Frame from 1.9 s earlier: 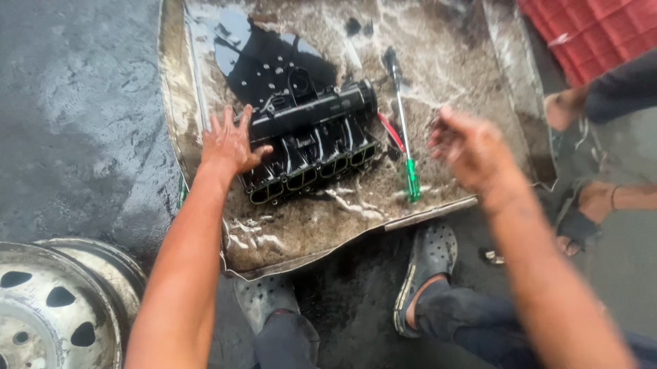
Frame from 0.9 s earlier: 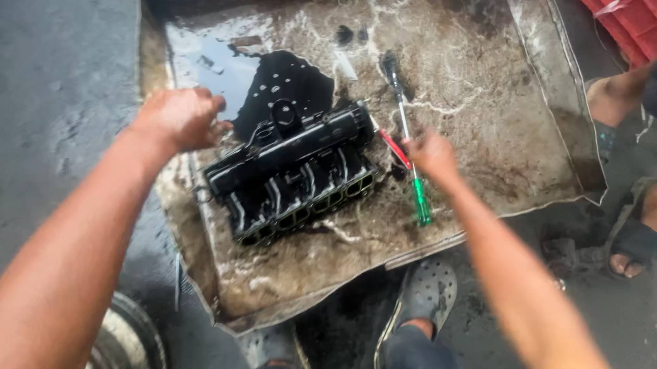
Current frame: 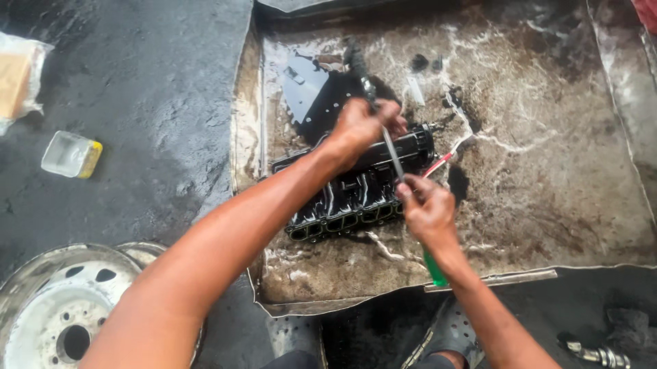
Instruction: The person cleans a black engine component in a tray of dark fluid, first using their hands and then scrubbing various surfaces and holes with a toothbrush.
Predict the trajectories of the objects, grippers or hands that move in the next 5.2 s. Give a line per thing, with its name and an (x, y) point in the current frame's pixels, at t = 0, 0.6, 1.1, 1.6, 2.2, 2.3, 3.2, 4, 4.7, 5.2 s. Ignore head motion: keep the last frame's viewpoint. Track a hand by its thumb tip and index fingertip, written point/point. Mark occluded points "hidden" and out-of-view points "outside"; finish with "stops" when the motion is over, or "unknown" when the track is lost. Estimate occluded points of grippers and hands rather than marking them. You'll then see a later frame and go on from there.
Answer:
black engine intake manifold: (354, 184) (354, 184) (354, 184) (354, 184) (354, 184) (354, 184) (354, 184) (354, 184) (379, 159) (384, 169)
long green-handled screwdriver with rag tip: (398, 169) (353, 200) (352, 207) (386, 176) (415, 153) (416, 152) (423, 159) (522, 175) (484, 319) (488, 307)
left hand: (397, 103)/(396, 114) (276, 67)/(302, 98) (280, 79)/(305, 96) (287, 79)/(308, 101) (271, 115)/(269, 133) (271, 115)/(268, 133) (261, 124)/(263, 138) (307, 193)/(298, 204) (350, 187)/(349, 194) (367, 201)/(369, 197)
right hand: (403, 189)/(401, 180) (364, 219)/(354, 224) (364, 229)/(353, 233) (404, 205)/(398, 195) (449, 152)/(452, 144) (447, 163)/(450, 152) (456, 178)/(467, 175) (557, 237)/(557, 240) outside/(554, 368) outside/(556, 352)

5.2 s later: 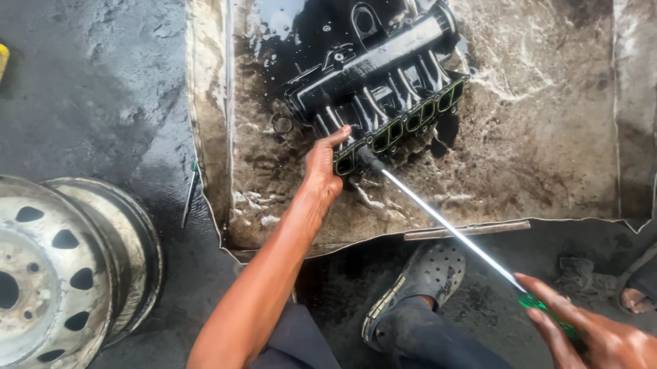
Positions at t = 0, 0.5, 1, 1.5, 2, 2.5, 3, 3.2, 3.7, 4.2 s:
black engine intake manifold: (377, 87) (385, 87) (383, 84) (381, 80) (378, 81) (371, 84) (355, 80) (352, 81) (350, 81) (330, 86)
long green-handled screwdriver with rag tip: (467, 244) (450, 255) (429, 198) (422, 191) (445, 232) (422, 211) (422, 205) (406, 194) (439, 223) (494, 236)
left hand: (348, 129)/(350, 125) (348, 130)/(352, 126) (344, 127)/(349, 125) (339, 122)/(348, 123) (337, 120)/(346, 122) (332, 125)/(340, 124) (313, 131)/(319, 124) (312, 128)/(319, 123) (310, 126)/(317, 124) (295, 129)/(306, 130)
right hand: (534, 317)/(525, 283) (490, 321)/(485, 285) (472, 240)/(461, 212) (475, 242)/(468, 206) (504, 285)/(494, 272) (469, 262)/(468, 223) (482, 264)/(469, 222) (469, 245)/(445, 203) (512, 300)/(503, 258) (553, 300)/(541, 257)

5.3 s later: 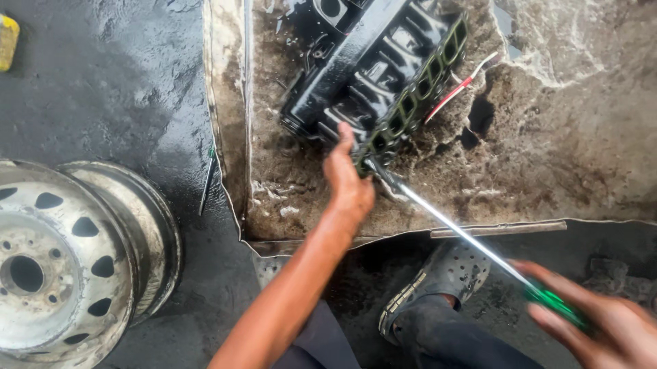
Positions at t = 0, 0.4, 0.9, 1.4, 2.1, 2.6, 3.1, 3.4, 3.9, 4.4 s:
long green-handled screwdriver with rag tip: (467, 238) (453, 245) (462, 221) (469, 241) (414, 219) (433, 201) (433, 208) (446, 225) (437, 228) (432, 222)
left hand: (339, 122)/(354, 126) (340, 124)/(361, 128) (342, 124)/(354, 123) (327, 121)/(340, 118) (335, 121)/(347, 122) (347, 115)/(363, 116) (332, 109)/(350, 109) (335, 116)/(351, 114) (344, 117)/(363, 117) (349, 118)/(364, 117)
right hand: (527, 309)/(513, 267) (530, 313)/(513, 288) (541, 291)/(520, 244) (562, 314)/(537, 268) (472, 291)/(453, 240) (508, 279)/(477, 222) (529, 296)/(497, 236) (512, 301)/(498, 252) (503, 290)/(467, 265) (480, 289)/(463, 253)

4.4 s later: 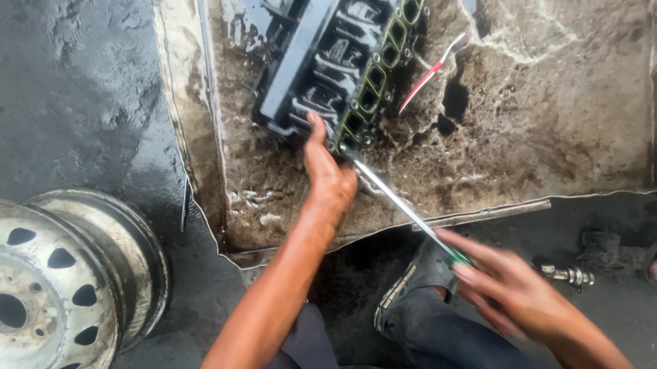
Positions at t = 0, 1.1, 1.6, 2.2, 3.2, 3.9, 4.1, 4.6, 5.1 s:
black engine intake manifold: (337, 62) (313, 64) (309, 61) (315, 63) (305, 68) (306, 72) (309, 74) (309, 68) (304, 77)
long green-handled screwdriver with rag tip: (406, 210) (417, 224) (433, 220) (435, 212) (423, 197) (378, 188) (360, 163) (372, 155) (409, 186)
left hand: (309, 112)/(327, 109) (279, 111)/(296, 110) (270, 111)/(287, 108) (274, 112)/(291, 111) (272, 120)/(286, 118) (271, 127)/(289, 123) (276, 126)/(292, 121) (272, 124)/(284, 115) (266, 125)/(278, 120)
right hand: (457, 275)/(440, 239) (502, 309)/(469, 261) (511, 306)/(494, 259) (508, 291)/(490, 244) (496, 262)/(478, 217) (426, 236)/(407, 193) (412, 195)/(384, 171) (430, 199)/(394, 162) (504, 243)/(457, 207)

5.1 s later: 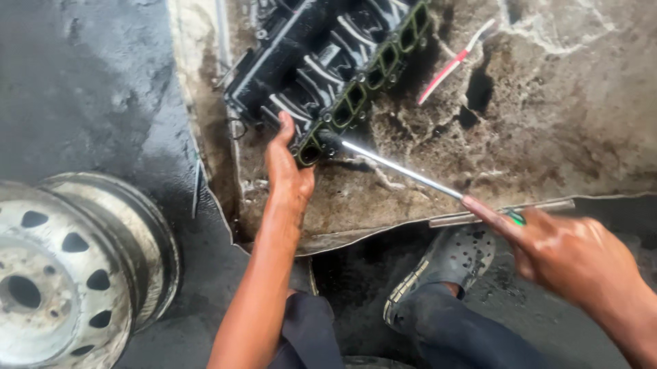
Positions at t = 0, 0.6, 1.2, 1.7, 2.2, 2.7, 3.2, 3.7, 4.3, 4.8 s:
long green-handled screwdriver with rag tip: (426, 181) (497, 193) (562, 119) (577, 82) (585, 75) (412, 137) (373, 138) (409, 121) (385, 126) (426, 63)
left hand: (283, 115)/(295, 110) (276, 113)/(288, 110) (294, 124)/(263, 136) (290, 131)/(277, 120) (302, 135)/(260, 129) (259, 126)/(262, 126) (262, 125)/(264, 123) (265, 120)/(269, 113) (264, 123)/(264, 122) (263, 123)/(265, 122)
right hand: (523, 242)/(475, 203) (542, 279)/(537, 236) (557, 201)/(577, 170) (553, 153)/(578, 142) (567, 144)/(586, 134) (462, 217)/(460, 182) (419, 204)/(409, 168) (448, 196)/(443, 157) (432, 201)/(426, 162) (438, 152)/(448, 108)

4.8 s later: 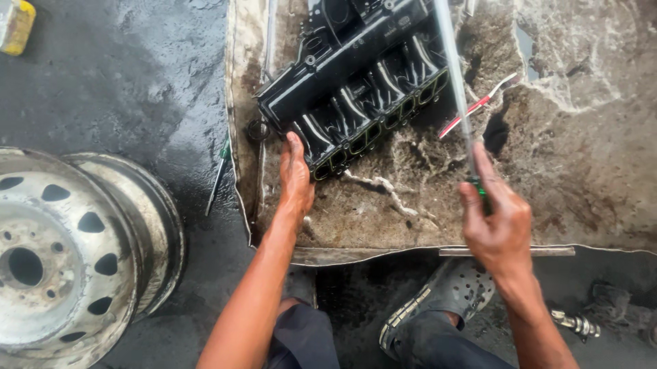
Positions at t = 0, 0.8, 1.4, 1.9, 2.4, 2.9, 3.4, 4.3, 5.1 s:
black engine intake manifold: (357, 84) (352, 86) (356, 86) (357, 85) (358, 82) (359, 84) (353, 80) (360, 71) (377, 82)
long green-handled screwdriver with rag tip: (460, 103) (471, 104) (457, 103) (447, 119) (513, 133) (587, 159) (563, 130) stops
left hand: (292, 135)/(289, 134) (292, 132)/(291, 133) (294, 133)/(287, 136) (294, 132)/(287, 134) (294, 132)/(286, 134) (295, 131)/(291, 132) (292, 129)/(286, 132) (317, 130)/(288, 127) (255, 27)/(292, 82)
right hand: (461, 183)/(476, 145) (456, 174)/(472, 138) (449, 187)/(464, 149) (446, 199)/(456, 167) (492, 207)/(510, 176) (555, 195)/(569, 184) (533, 196)/(548, 178) (524, 191)/(528, 183) (520, 180)/(522, 174)

